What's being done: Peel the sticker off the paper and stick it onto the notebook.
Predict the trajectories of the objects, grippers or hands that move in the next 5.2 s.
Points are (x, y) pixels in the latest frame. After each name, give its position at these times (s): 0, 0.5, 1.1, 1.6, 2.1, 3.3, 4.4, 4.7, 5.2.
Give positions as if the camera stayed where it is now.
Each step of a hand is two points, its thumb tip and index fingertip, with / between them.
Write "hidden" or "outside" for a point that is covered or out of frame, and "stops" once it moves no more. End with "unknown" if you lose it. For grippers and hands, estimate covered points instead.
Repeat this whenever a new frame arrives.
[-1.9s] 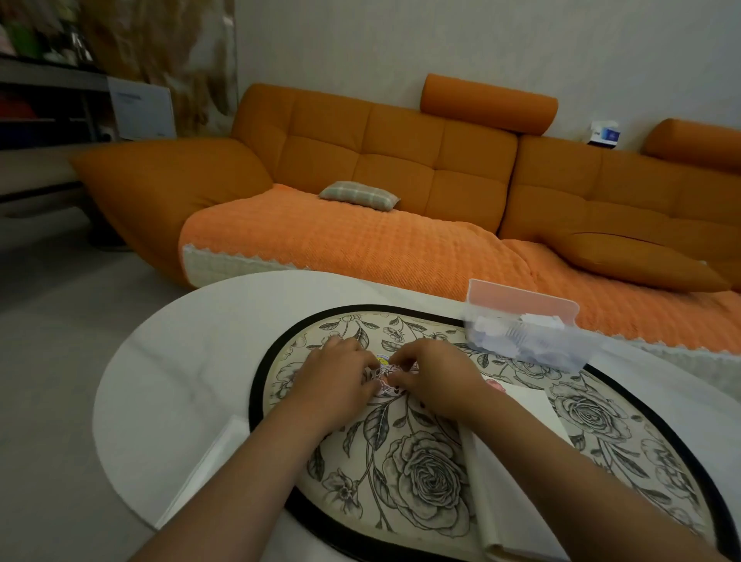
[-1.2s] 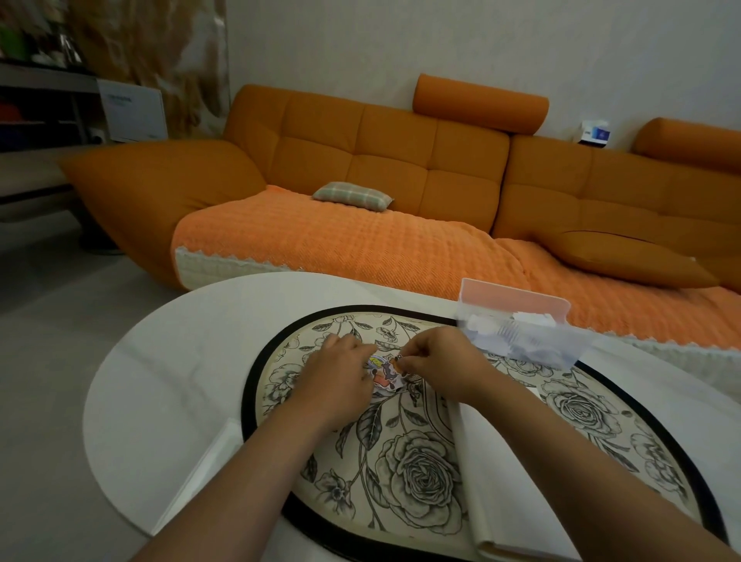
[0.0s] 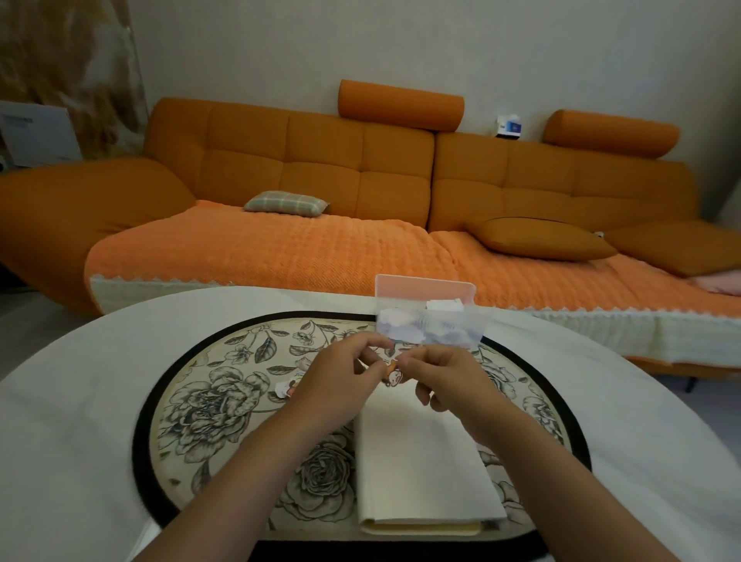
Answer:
orange-haired cartoon sticker: (393, 372) (413, 375) (410, 365) (410, 360) (403, 360) (400, 360) (410, 358) stops
left hand: (382, 360)/(396, 346) (412, 368)/(416, 363) (415, 366)/(415, 371) (406, 358)/(413, 369) (404, 353)/(409, 367) (400, 356)/(408, 354) (412, 353)/(404, 347) (410, 356)/(415, 358) (404, 358)/(407, 368)
right hand: (399, 359)/(393, 368) (417, 371)/(413, 371) (425, 365)/(421, 372) (416, 360)/(420, 365) (414, 351)/(412, 361) (416, 358)/(409, 370) (422, 351)/(418, 367) (418, 355)/(409, 363) (414, 356)/(407, 366)

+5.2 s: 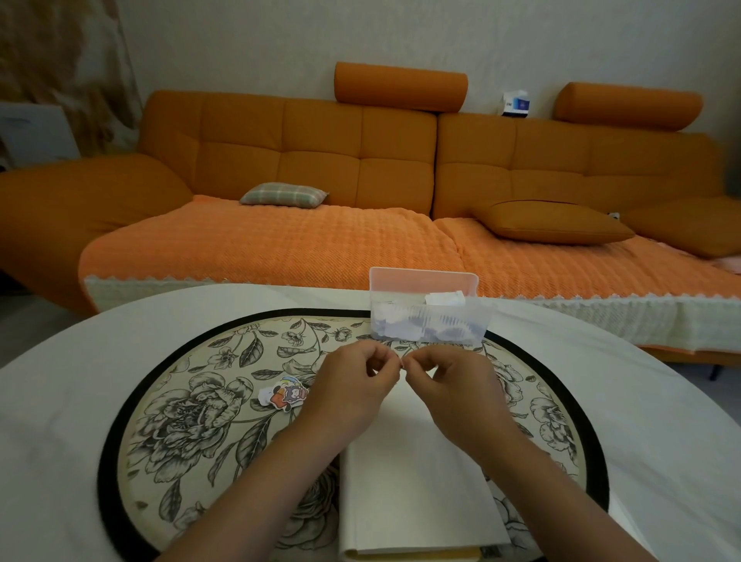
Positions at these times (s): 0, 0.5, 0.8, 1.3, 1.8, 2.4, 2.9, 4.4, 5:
orange-haired cartoon sticker: (401, 363) (405, 361) (401, 362) (400, 361) (396, 357) (383, 348) (347, 335) (394, 342) (404, 344)
white sticker backing paper: hidden hidden hidden hidden hidden (390, 346) (402, 285) hidden hidden
left hand: (395, 361)/(399, 373) (397, 354)/(405, 362) (396, 361)/(400, 372) (397, 358)/(401, 374) (394, 357)/(399, 367) (381, 348)/(384, 357) (339, 339)/(338, 361) (379, 340)/(385, 352) (392, 346)/(396, 357)
right hand: (406, 359)/(398, 370) (411, 351)/(402, 366) (404, 361)/(397, 370) (407, 357)/(400, 375) (402, 351)/(395, 361) (396, 343)/(388, 354) (412, 286)/(408, 290) (400, 348)/(396, 355) (413, 343)/(409, 349)

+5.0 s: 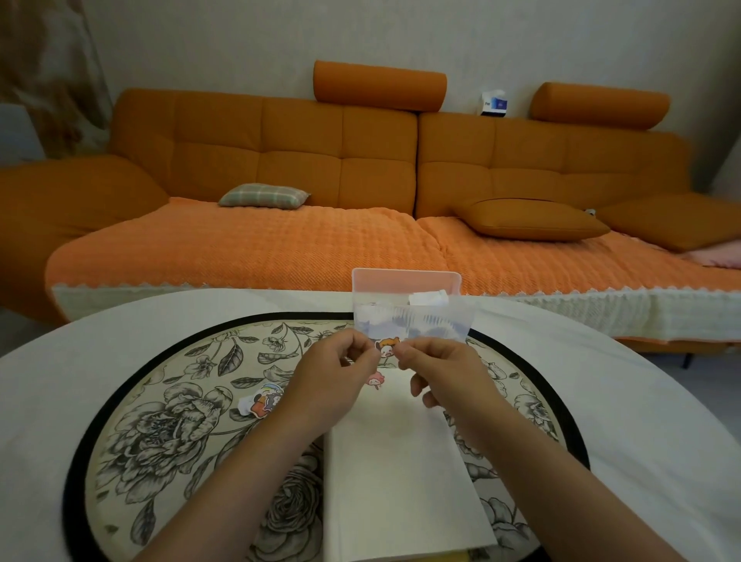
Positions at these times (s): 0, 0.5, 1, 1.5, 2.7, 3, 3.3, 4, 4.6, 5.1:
orange-haired cartoon sticker: (387, 346) (400, 377) (395, 382) hidden (398, 383) stops
purple-hooded cartoon sticker: hidden hidden hidden hidden hidden hidden hidden (258, 406) (261, 375) (301, 367)
left hand: (375, 349)/(379, 360) (385, 392)/(377, 353) (388, 395)/(378, 358) (389, 396)/(401, 374) (394, 407)/(397, 363) (377, 395)/(385, 359) (272, 380)/(279, 353) (263, 401)/(268, 388) (263, 373)/(263, 368) (303, 365)/(304, 362)
right hand: (396, 345)/(393, 351) (405, 367)/(414, 385) (397, 373)/(409, 390) (395, 372)/(412, 350) (406, 398)/(398, 371) (389, 381)/(380, 358) (302, 386)/(293, 368) (270, 402)/(278, 395) (266, 381)/(276, 384) (322, 355)/(318, 368)

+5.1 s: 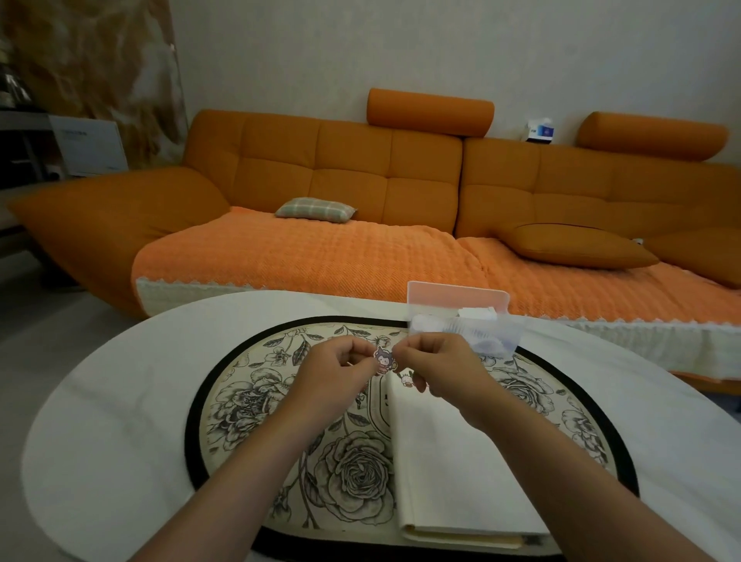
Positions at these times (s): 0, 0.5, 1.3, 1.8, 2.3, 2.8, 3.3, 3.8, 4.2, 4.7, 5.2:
purple-hooded cartoon sticker: (384, 359) (419, 367) (442, 359) (441, 361) (442, 366) (443, 367) (447, 362) stops
left hand: (378, 359)/(381, 357) (419, 359)/(419, 370) (439, 357)/(444, 364) (440, 357)/(444, 365) (440, 361)/(447, 370) (442, 364)/(443, 372) (449, 359)/(447, 364) (439, 363)/(443, 374) (440, 357)/(444, 371) stops
right hand: (395, 352)/(392, 363) (426, 363)/(421, 367) (451, 360)/(450, 367) (451, 357)/(447, 369) (452, 360)/(447, 373) (454, 363)/(447, 378) (455, 360)/(445, 367) (448, 359)/(444, 373) (453, 360)/(444, 371) (454, 352)/(447, 365) (450, 353)/(446, 366)

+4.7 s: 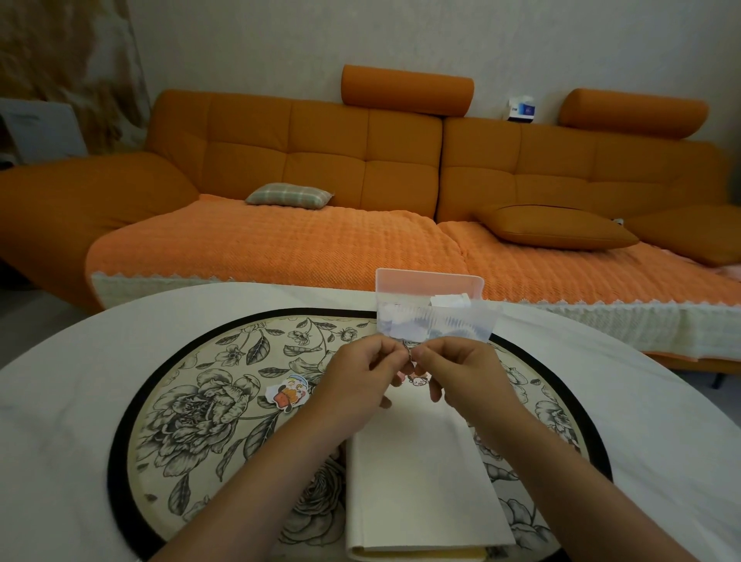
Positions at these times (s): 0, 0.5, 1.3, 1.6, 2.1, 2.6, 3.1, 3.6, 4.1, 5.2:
purple-hooded cartoon sticker: (411, 353) (407, 353) (401, 348) (402, 347) (377, 343) (356, 340) (363, 336) (386, 348) (418, 337) (450, 361)
white sticker backing paper: hidden hidden (407, 350) (406, 347) (378, 341) (410, 292) hidden hidden hidden hidden
left hand: (400, 350)/(411, 360) (401, 351)/(409, 364) (395, 348)/(402, 364) (389, 344)/(404, 352) (375, 342)/(380, 348) (342, 340)/(344, 351) (346, 340)/(350, 359) (380, 350)/(383, 367) (401, 342)/(405, 351) (414, 355)/(413, 323)
right hand: (416, 346)/(408, 360) (411, 347)/(405, 362) (413, 345)/(404, 368) (408, 346)/(402, 360) (378, 343)/(376, 347) (409, 288)/(409, 290) (387, 318)/(383, 307) (392, 358)/(392, 355) (424, 341)/(415, 347) (453, 353)/(461, 373)

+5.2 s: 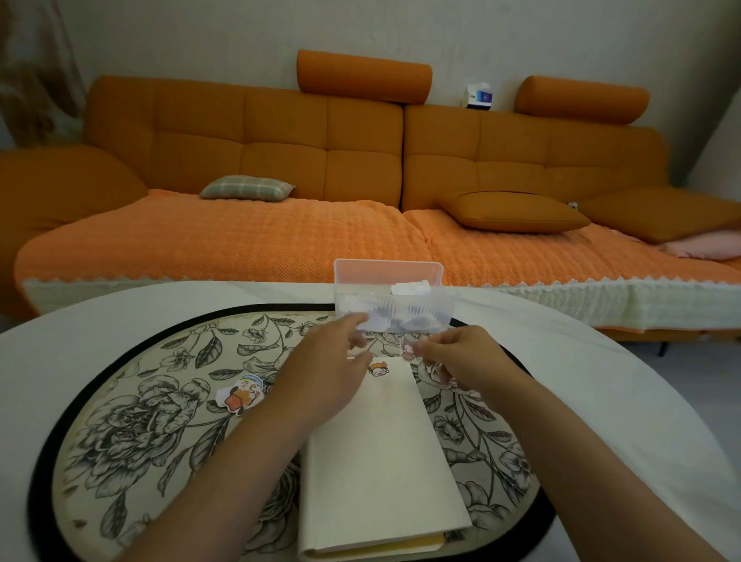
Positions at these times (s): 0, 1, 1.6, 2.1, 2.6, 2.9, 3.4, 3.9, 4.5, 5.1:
purple-hooded cartoon sticker: (410, 349) (395, 373) (403, 371) (394, 369) (401, 371) (399, 369) (399, 369) (399, 369) (399, 369) hidden
pale pink cartoon sticker: hidden hidden hidden hidden hidden hidden hidden (244, 396) (250, 391) (243, 371)
left hand: (371, 346)/(369, 313) (394, 388)/(402, 357) (399, 387)/(400, 358) (403, 398)/(406, 370) (409, 389)/(397, 360) (408, 389)/(397, 352) (255, 377)/(261, 351) (238, 395)/(240, 373) (238, 383)/(243, 377) (235, 367)/(228, 375)
right hand: (410, 341)/(419, 360) (394, 367)/(409, 377) (405, 382)/(397, 374) (406, 384)/(394, 360) (411, 388)/(401, 362) (410, 385)/(404, 366) (281, 378)/(273, 365) (220, 398)/(236, 379) (253, 396)/(256, 378) (257, 359)/(262, 363)

